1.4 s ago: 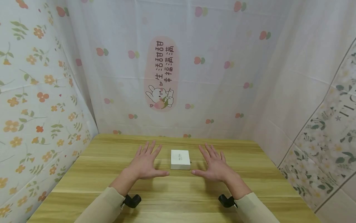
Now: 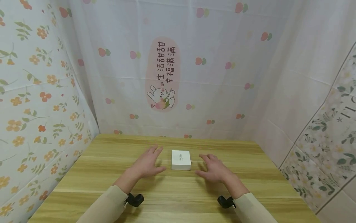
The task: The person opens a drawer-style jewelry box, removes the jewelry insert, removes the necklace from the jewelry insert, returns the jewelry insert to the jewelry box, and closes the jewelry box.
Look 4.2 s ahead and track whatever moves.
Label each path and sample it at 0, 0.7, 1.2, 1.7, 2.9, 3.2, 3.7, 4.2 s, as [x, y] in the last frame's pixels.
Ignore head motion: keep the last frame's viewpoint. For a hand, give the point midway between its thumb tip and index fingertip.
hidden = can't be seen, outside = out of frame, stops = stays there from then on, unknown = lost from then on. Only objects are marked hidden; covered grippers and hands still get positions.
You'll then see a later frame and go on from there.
left hand: [165, 159] [177, 161] [180, 162] stops
right hand: [200, 164] [197, 164] [193, 161] [192, 161] [194, 162] stops

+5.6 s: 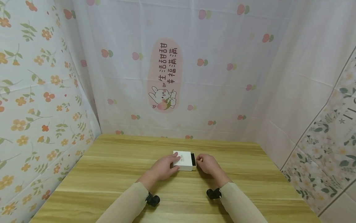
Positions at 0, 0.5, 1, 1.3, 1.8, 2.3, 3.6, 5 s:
right hand: [199, 163] [199, 163] [199, 163] [199, 163] [200, 163] [201, 163] [205, 163] [208, 164]

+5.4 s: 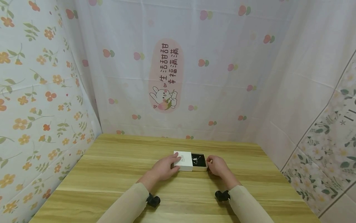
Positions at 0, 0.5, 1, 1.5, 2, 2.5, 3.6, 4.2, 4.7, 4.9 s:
right hand: [209, 164] [210, 164] [210, 164] [208, 156] [205, 159] [205, 161] [206, 155] [206, 153] [206, 158] [207, 156]

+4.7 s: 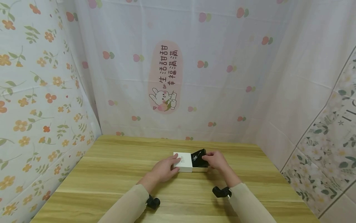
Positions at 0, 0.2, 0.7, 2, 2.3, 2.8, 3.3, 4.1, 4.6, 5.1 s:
black square jewelry insert: [199, 159] [200, 157] [201, 148] [194, 137] [192, 138] [189, 139] stops
silver pendant necklace: [196, 157] [198, 156] [197, 146] [190, 135] [188, 136] [185, 137] stops
right hand: [205, 158] [207, 156] [208, 149] [202, 138] [200, 139] [197, 140] stops

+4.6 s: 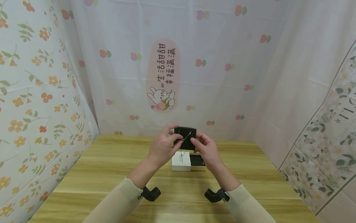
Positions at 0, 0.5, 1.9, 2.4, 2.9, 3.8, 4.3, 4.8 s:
black square jewelry insert: [185, 138] [187, 138] [185, 142] [186, 143] [186, 145] stops
silver pendant necklace: [183, 138] [183, 138] [172, 120] [167, 111] [158, 108] [152, 108] [150, 113] [147, 123]
left hand: [185, 140] [184, 139] [173, 118] [166, 108] [158, 105] [152, 105] [149, 112] [146, 122]
right hand: [193, 139] [194, 138] [194, 142] [194, 143] [195, 144] stops

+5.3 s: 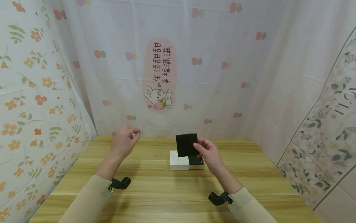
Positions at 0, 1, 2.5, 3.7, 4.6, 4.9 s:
silver pendant necklace: [142, 135] [142, 154] [141, 161] [136, 162] stops
left hand: [142, 133] [142, 149] [137, 161] [166, 160] [177, 164] [177, 164]

